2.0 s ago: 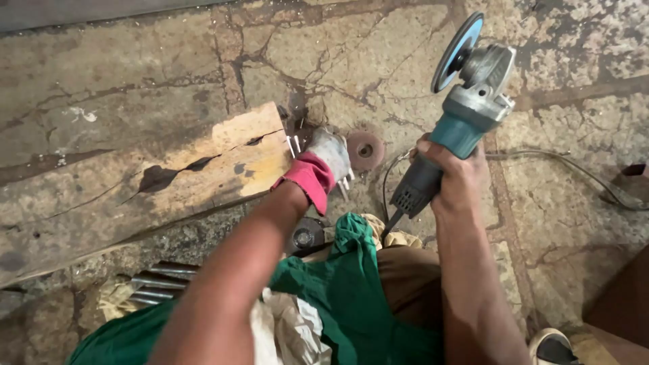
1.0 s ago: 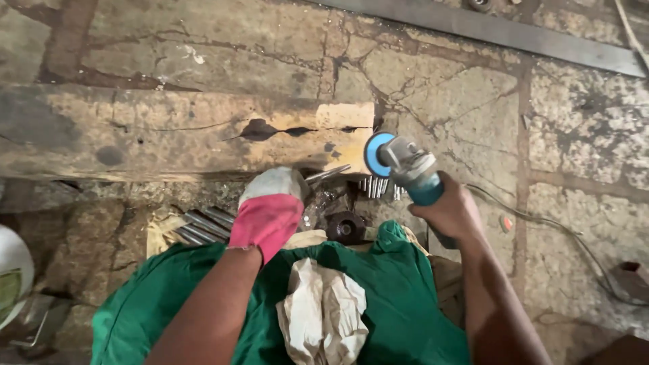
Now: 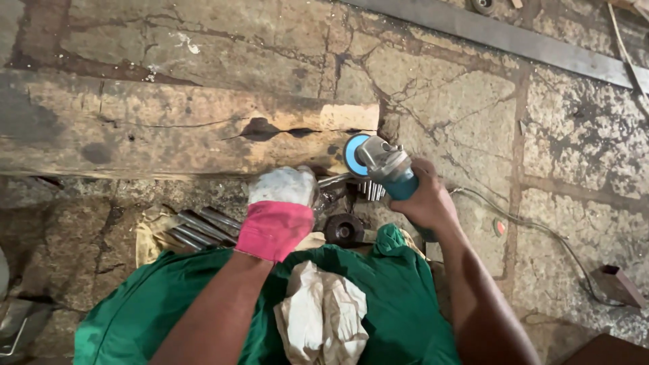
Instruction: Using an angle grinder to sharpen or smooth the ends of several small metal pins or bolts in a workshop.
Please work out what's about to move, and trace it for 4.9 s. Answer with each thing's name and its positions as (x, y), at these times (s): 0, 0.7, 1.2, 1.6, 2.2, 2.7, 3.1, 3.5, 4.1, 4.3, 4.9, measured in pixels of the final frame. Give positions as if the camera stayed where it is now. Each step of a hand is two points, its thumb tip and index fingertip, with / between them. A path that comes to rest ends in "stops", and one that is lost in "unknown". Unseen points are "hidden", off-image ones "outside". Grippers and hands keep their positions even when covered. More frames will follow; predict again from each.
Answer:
teal angle grinder with blue disc: (398, 179) (401, 185) (403, 186) (407, 191) (405, 172) (394, 170) (398, 174) (400, 177) (394, 185) (400, 186) (413, 170)
small bunch of thin metal pins: (333, 180) (327, 181) (330, 163) (327, 169) (334, 174) (330, 173) (330, 175) (328, 174) (328, 154) (326, 161) (334, 168)
left hand: (301, 197)/(302, 185) (288, 204)/(295, 200) (286, 198)/(294, 197) (292, 187)/(298, 189) (297, 192)/(301, 167) (295, 190)/(296, 165) (301, 192)/(304, 187) (293, 206)/(300, 198) (297, 187)/(304, 193) (297, 182)/(305, 192) (299, 182)/(298, 163)
right hand: (391, 203)/(414, 168) (396, 212)/(412, 172) (400, 216)/(415, 178) (404, 219)/(421, 176) (398, 200)/(422, 159) (388, 195)/(412, 155) (390, 199)/(411, 157) (393, 204)/(412, 165) (392, 211)/(405, 167) (397, 211)/(409, 172) (406, 196)/(423, 165)

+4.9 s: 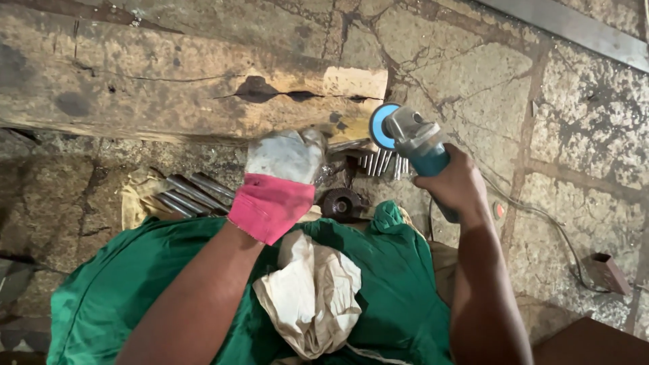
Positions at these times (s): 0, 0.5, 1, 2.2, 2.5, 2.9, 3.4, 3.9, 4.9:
teal angle grinder with blue disc: (427, 155) (422, 156) (422, 163) (430, 166) (415, 156) (416, 166) (419, 167) (415, 165) (434, 160)
left hand: (307, 158)/(307, 138) (305, 166)/(305, 159) (306, 163)/(308, 160) (311, 158)/(319, 160) (297, 176)/(299, 158) (301, 175)/(300, 145) (297, 172)/(305, 156) (294, 170)/(299, 160) (304, 166)/(304, 147)
right hand: (416, 182)/(437, 151) (413, 184)/(441, 145) (415, 191)/(438, 153) (422, 195)/(444, 157) (407, 185)/(431, 143) (409, 195)/(428, 158) (412, 194)/(435, 157) (409, 192)/(431, 147) (423, 188)/(441, 158)

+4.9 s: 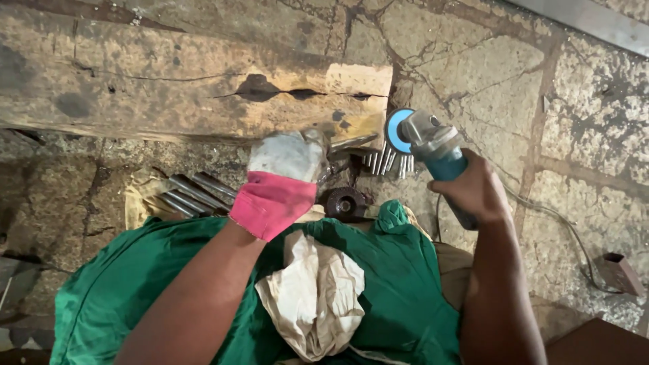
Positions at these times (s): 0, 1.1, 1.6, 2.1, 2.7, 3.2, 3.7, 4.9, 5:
teal angle grinder with blue disc: (443, 158) (431, 162) (429, 163) (435, 165) (431, 164) (431, 161) (432, 162) (418, 159) (419, 160)
small bunch of thin metal pins: (351, 143) (347, 140) (347, 138) (344, 139) (344, 141) (345, 139) (342, 140) (345, 125) (347, 125)
left hand: (310, 167)/(309, 148) (304, 168)/(305, 157) (281, 177)/(280, 171) (258, 195)/(256, 195) (244, 202)/(242, 210) (266, 156)/(265, 170) (278, 162)/(283, 164) (285, 171)/(284, 169) (284, 170)/(283, 167)
right hand: (432, 188)/(450, 157) (425, 192)/(437, 162) (423, 192)/(436, 156) (428, 194)/(449, 155) (425, 193)/(440, 162) (424, 191)/(440, 156) (424, 191)/(443, 155) (413, 187)/(430, 148) (414, 188)/(430, 148)

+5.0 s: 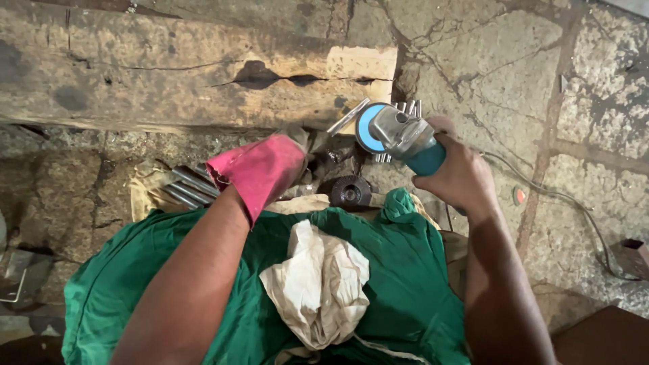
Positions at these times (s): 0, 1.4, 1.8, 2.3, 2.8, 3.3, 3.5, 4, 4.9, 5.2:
teal angle grinder with blue disc: (422, 152) (437, 139) (420, 143) (403, 153) (431, 149) (427, 147) (419, 142) (414, 141) stops
small bunch of thin metal pins: (348, 118) (349, 133) (346, 136) (340, 154) (341, 132) (346, 132) (346, 131) (342, 129) (339, 134) (340, 135)
left hand: (285, 164)/(284, 162) (317, 120)/(312, 127) (299, 120)/(296, 125) (299, 117)/(293, 131) (298, 103)/(299, 125) (311, 119)/(311, 130) (304, 120)/(304, 133) (309, 126)/(304, 140) (293, 150)/(293, 151) (291, 154)/(289, 157)
right hand: (417, 181)/(434, 139) (423, 170)/(445, 138) (411, 174)/(430, 129) (402, 185)/(419, 143) (419, 176)/(436, 144) (416, 174)/(436, 135) (409, 170)/(436, 127) (403, 167)/(434, 126) (397, 170)/(431, 128) (398, 170)/(428, 128)

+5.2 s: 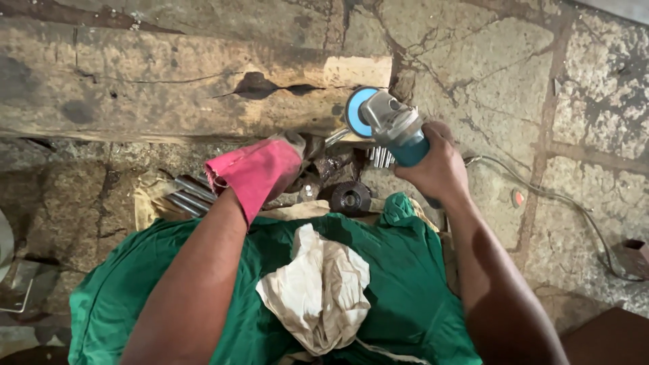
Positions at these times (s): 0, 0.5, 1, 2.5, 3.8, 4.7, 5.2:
teal angle grinder with blue disc: (407, 144) (400, 147) (428, 130) (404, 138) (413, 131) (497, 89) (490, 89)
small bunch of thin metal pins: (336, 137) (331, 107) (337, 124) (320, 126) (324, 109) (392, 123) (404, 128)
left hand: (287, 157)/(286, 160) (289, 159)/(288, 162) (298, 162)/(300, 153) (278, 166)/(278, 166) (236, 208)/(236, 198) (314, 156)/(320, 135) (347, 159)/(363, 157)
right hand: (396, 170)/(425, 127) (397, 175)/(418, 130) (415, 160)/(442, 123) (395, 166)/(417, 123) (404, 160)/(430, 116) (467, 107)/(479, 93) (463, 107)/(479, 91)

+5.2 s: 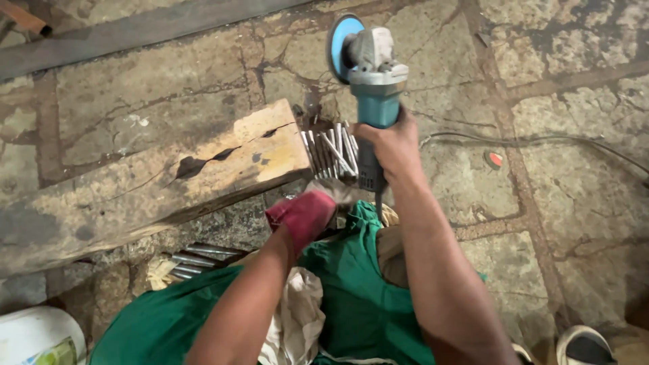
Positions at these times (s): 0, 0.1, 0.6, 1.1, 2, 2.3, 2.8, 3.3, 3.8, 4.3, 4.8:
teal angle grinder with blue disc: (377, 103) (382, 100) (430, 87) (415, 102) (378, 135) (399, 132) (381, 150) (413, 109) (417, 122) (464, 97) (438, 106)
left hand: (323, 200)/(340, 193) (313, 210)/(322, 207) (86, 308)/(100, 306) outside (326, 254)/(326, 253) (345, 251)/(344, 244) (390, 186)/(393, 173) (216, 215)/(212, 195) outside outside outside
right hand: (355, 129)/(375, 107) (363, 125)/(383, 104) (428, 93)/(421, 93) unknown

